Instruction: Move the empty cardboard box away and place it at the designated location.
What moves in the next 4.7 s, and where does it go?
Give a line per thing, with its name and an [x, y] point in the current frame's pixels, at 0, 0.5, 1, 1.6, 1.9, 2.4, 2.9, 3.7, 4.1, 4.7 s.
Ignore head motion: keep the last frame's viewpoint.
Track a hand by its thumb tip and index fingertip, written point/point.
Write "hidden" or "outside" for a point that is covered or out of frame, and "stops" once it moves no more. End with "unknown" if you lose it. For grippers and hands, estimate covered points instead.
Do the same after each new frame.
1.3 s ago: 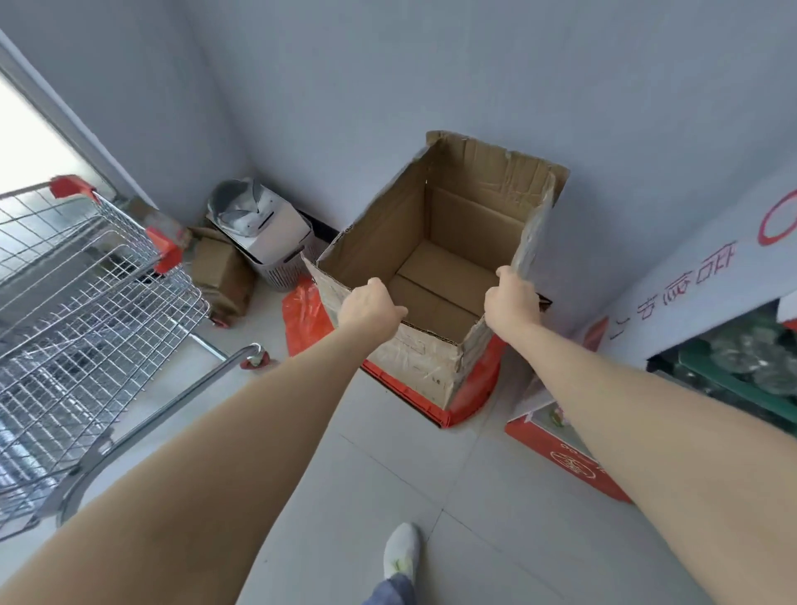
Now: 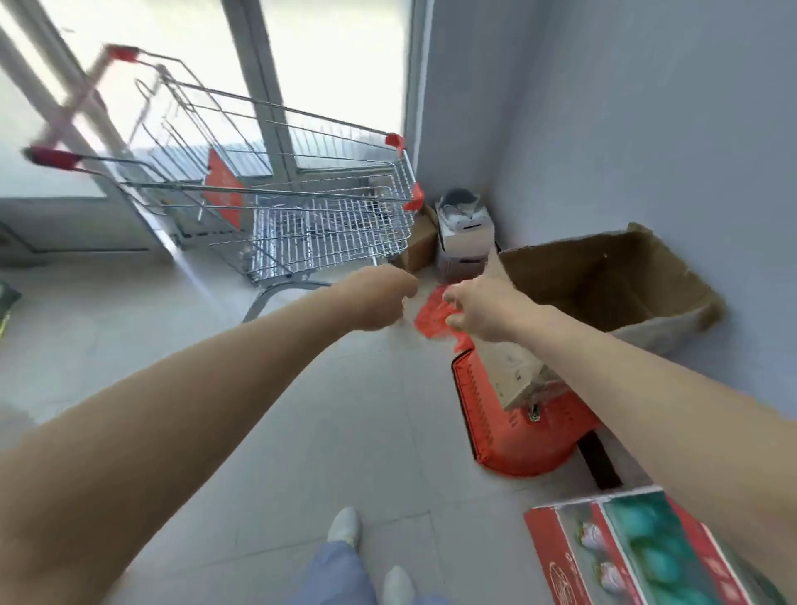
left hand: [398, 303]/[411, 294] outside unknown
right hand: [449, 314]/[446, 303] outside unknown

